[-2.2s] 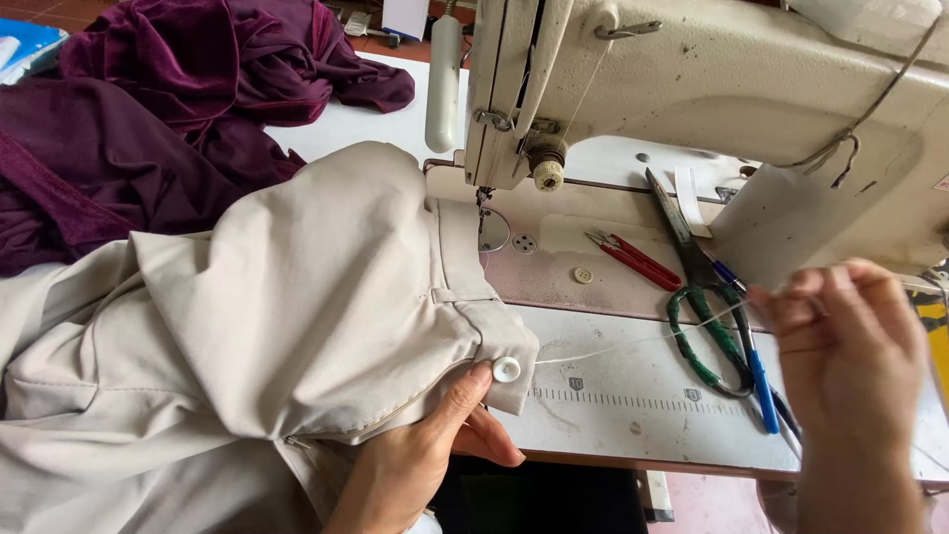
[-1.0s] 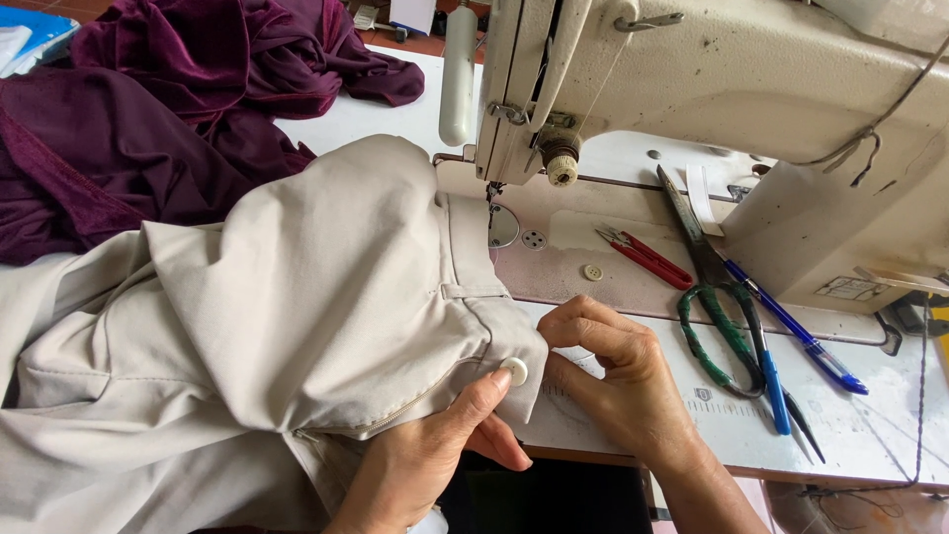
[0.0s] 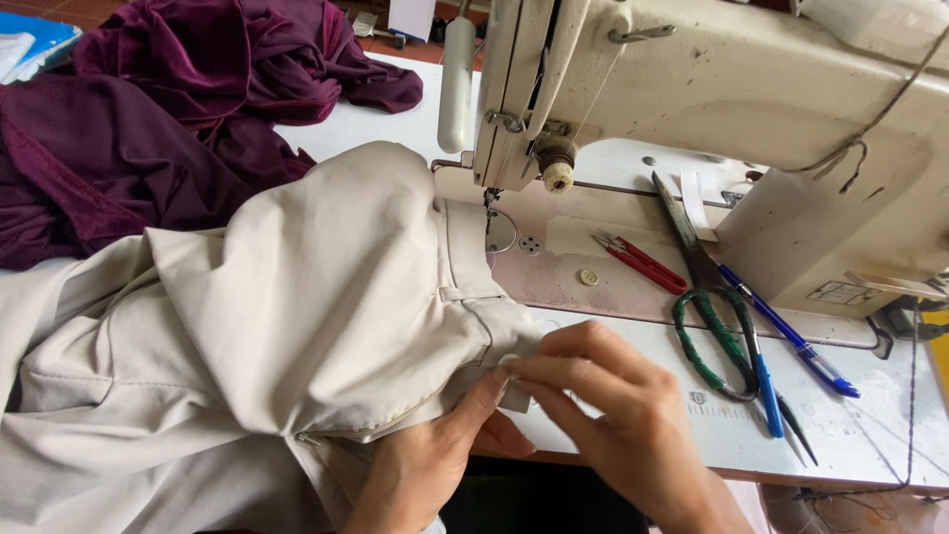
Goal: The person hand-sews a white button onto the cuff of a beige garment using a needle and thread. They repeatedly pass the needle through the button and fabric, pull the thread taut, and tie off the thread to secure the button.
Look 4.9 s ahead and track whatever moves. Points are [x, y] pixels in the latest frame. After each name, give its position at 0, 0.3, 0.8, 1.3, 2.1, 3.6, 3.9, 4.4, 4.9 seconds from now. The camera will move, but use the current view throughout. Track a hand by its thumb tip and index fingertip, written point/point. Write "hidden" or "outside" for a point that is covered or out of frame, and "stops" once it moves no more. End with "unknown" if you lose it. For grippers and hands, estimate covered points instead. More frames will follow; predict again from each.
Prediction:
white button: [509, 366] [514, 370] [516, 369] [515, 369] [519, 370] [516, 384] stops
sewing needle with white thread: [509, 374] [539, 375] outside [946, 319] [538, 383] [541, 378] [580, 327] [547, 371] [678, 297]
left hand: [506, 372]/[520, 397] [509, 380]/[519, 404] [491, 372]/[519, 382] [493, 372]/[509, 373] [502, 373]/[524, 403] [499, 381]/[527, 433] [497, 378]/[522, 425] [505, 382]/[532, 397] [506, 388]/[529, 406]
right hand: [525, 384]/[510, 364] [565, 374]/[557, 375] outside outside [553, 403]/[576, 411] [528, 370]/[511, 372] [584, 334]/[580, 343] [531, 364]/[528, 376] [663, 310]/[665, 318]

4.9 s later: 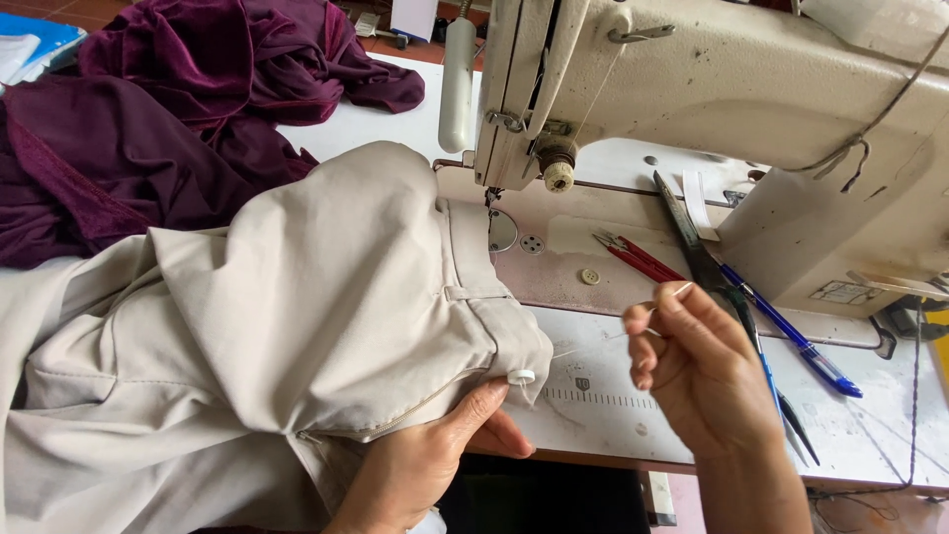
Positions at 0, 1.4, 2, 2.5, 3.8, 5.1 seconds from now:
white button: [520, 377] [504, 372] [490, 364] [485, 358] [482, 383] [535, 369]
sewing needle with white thread: [678, 292] [563, 361] [521, 373] [523, 375] [509, 384] [560, 351]
left hand: [505, 383]/[529, 402] [489, 361]/[522, 387] [476, 350]/[504, 394] [464, 497]/[487, 504] [484, 400]/[486, 368] [487, 408]/[507, 483]
right hand: [663, 306]/[665, 313] [579, 370]/[582, 367] [515, 375]/[514, 377] [512, 377]/[515, 392] [512, 385]/[514, 393] [562, 362]/[564, 364]

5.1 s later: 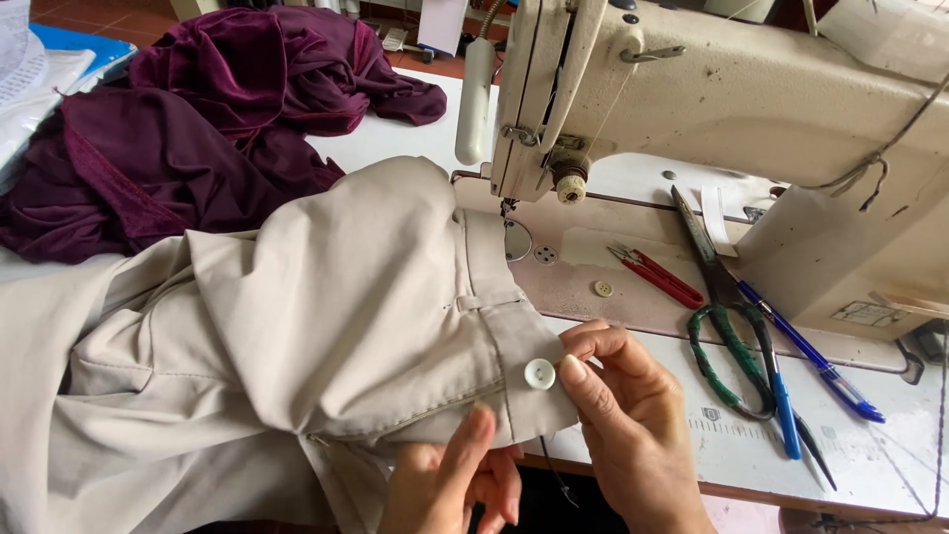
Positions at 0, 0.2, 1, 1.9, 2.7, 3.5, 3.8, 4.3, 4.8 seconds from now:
beige garment: [307, 331] [300, 328] [299, 316] [299, 310] stops
white button: [540, 374] [505, 365] [500, 361] [519, 376] [512, 366] [508, 364] [499, 358] [503, 359] [505, 364]
sewing needle with white thread: [565, 357] [631, 335] [761, 290] [510, 342] [515, 388] [507, 343] [516, 386] [509, 390] [498, 391]
left hand: [492, 410]/[510, 487] [467, 392]/[473, 385] [474, 377]/[479, 372] [507, 376]/[497, 384] [505, 365]/[494, 390] [496, 364]/[484, 342] [493, 355]/[484, 364] [499, 354]/[489, 369] [497, 363]/[487, 384]
right hand: [567, 368]/[569, 370] [665, 333]/[660, 338] [764, 317]/[785, 296] [521, 345]/[531, 360] [519, 388]/[530, 403] [515, 352]/[526, 370] [524, 383]/[547, 405] [519, 387]/[541, 408] [510, 388]/[525, 410]

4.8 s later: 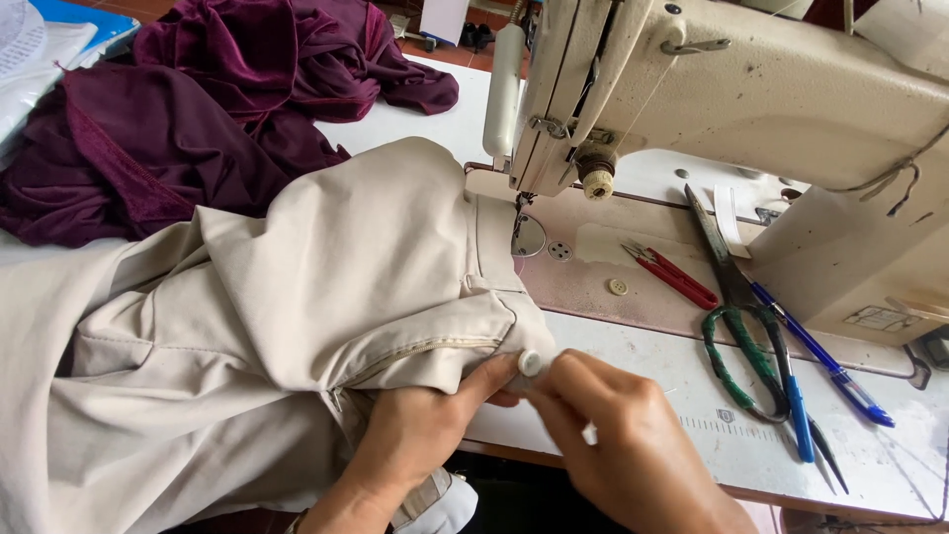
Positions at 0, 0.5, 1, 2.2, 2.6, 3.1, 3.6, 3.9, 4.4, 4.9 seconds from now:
white button: [529, 362] [520, 361] [521, 371] [527, 368] [526, 372] [526, 375] [527, 379] [529, 382] stops
sewing needle with white thread: [526, 390] [697, 335] [817, 288] [552, 385] [551, 385] [536, 382] [533, 393] [508, 404] [554, 343] [580, 284]
left hand: [523, 361]/[509, 382] [498, 356]/[509, 329] [504, 359]/[516, 353] [506, 364]/[517, 385] [511, 370]/[518, 390] [520, 367]/[520, 356] [533, 372]/[526, 374] [520, 372]/[515, 400] [526, 375]/[522, 380] [525, 379]/[527, 399]
right hand: [539, 387]/[554, 410] [702, 345]/[705, 353] [805, 296]/[804, 293] [565, 394]/[566, 400] [563, 394]/[569, 404] [543, 387]/[549, 399] [540, 399]/[548, 408] [525, 425]/[512, 415] [557, 346]/[565, 355] [574, 295]/[575, 302]

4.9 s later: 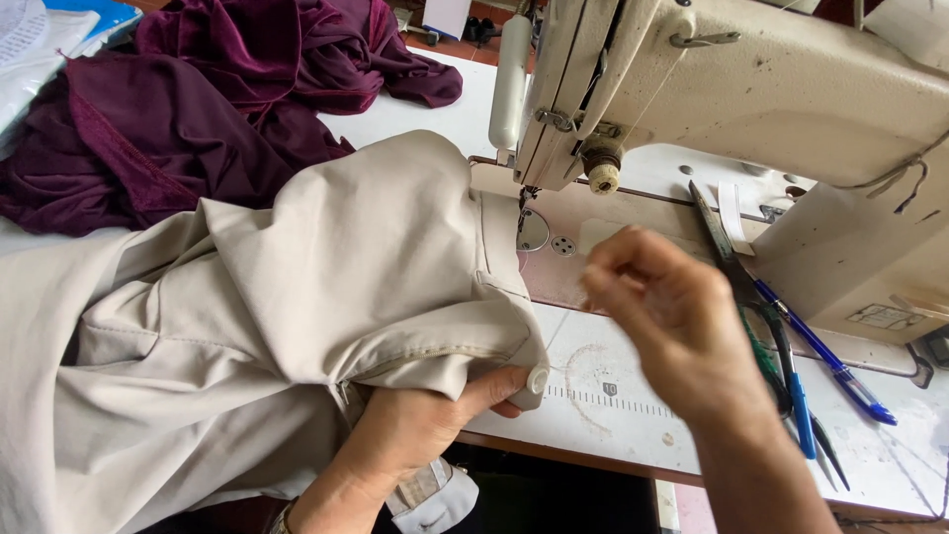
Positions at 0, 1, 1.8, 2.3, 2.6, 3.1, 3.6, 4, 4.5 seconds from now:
white button: [537, 380] [533, 359] [533, 361] stops
sewing needle with white thread: [584, 277] [546, 381] [554, 368] [551, 368] [548, 373] [543, 375] [560, 390] [571, 395] [532, 374]
left hand: [528, 372]/[529, 392] [520, 356]/[525, 351] [516, 356]/[523, 334] [520, 358]/[526, 347] [522, 360]/[525, 351] [523, 360]/[529, 346] [516, 353]/[522, 338] [520, 354]/[516, 320] [529, 358]/[527, 353]
right hand: [579, 288]/[579, 295] [562, 388]/[559, 391] [562, 379]/[571, 396] [556, 381]/[565, 400] [555, 383]/[563, 401] [548, 379]/[557, 397] [557, 417]/[568, 421] [579, 405]/[592, 418] [542, 385]/[549, 387]

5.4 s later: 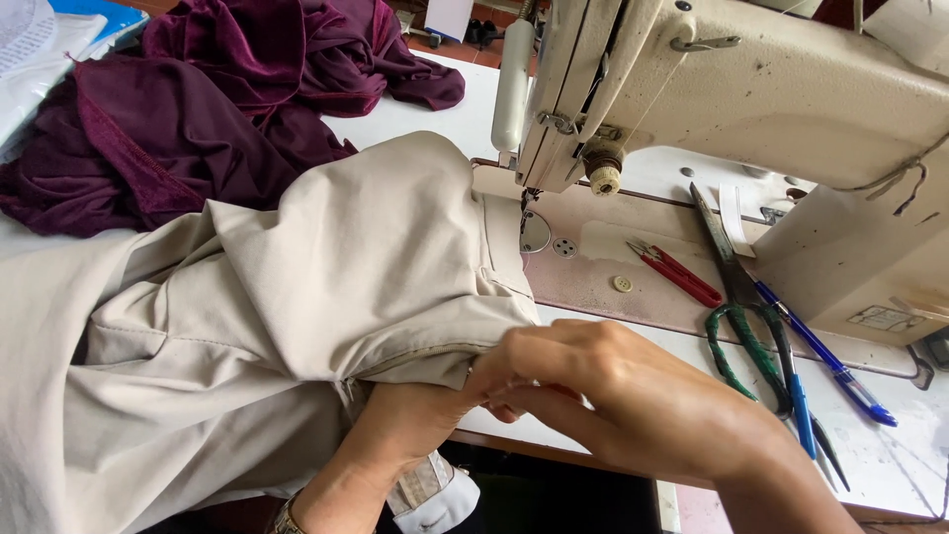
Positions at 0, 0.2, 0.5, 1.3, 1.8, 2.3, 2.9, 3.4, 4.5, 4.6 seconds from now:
sewing needle with white thread: [477, 396] [507, 350] [552, 317] [538, 333] [525, 366] [559, 314] [610, 307] [546, 390] [586, 296] [587, 292]
left hand: [522, 364]/[519, 343] [526, 368]/[528, 343] [526, 367]/[532, 346] [533, 369]/[523, 376] [532, 367]/[528, 385] [532, 363]/[534, 360] [529, 369]/[531, 392] [525, 384]/[534, 376] [530, 371]/[526, 400] [527, 370]/[526, 402]
right hand: [502, 397]/[473, 393] [511, 332]/[498, 327] [558, 325]/[558, 331] [542, 318]/[553, 338] [530, 366]/[540, 375] [569, 304]/[564, 315] [608, 307]/[609, 317] [543, 397]/[527, 365] [583, 299]/[590, 309] [588, 293]/[597, 302]

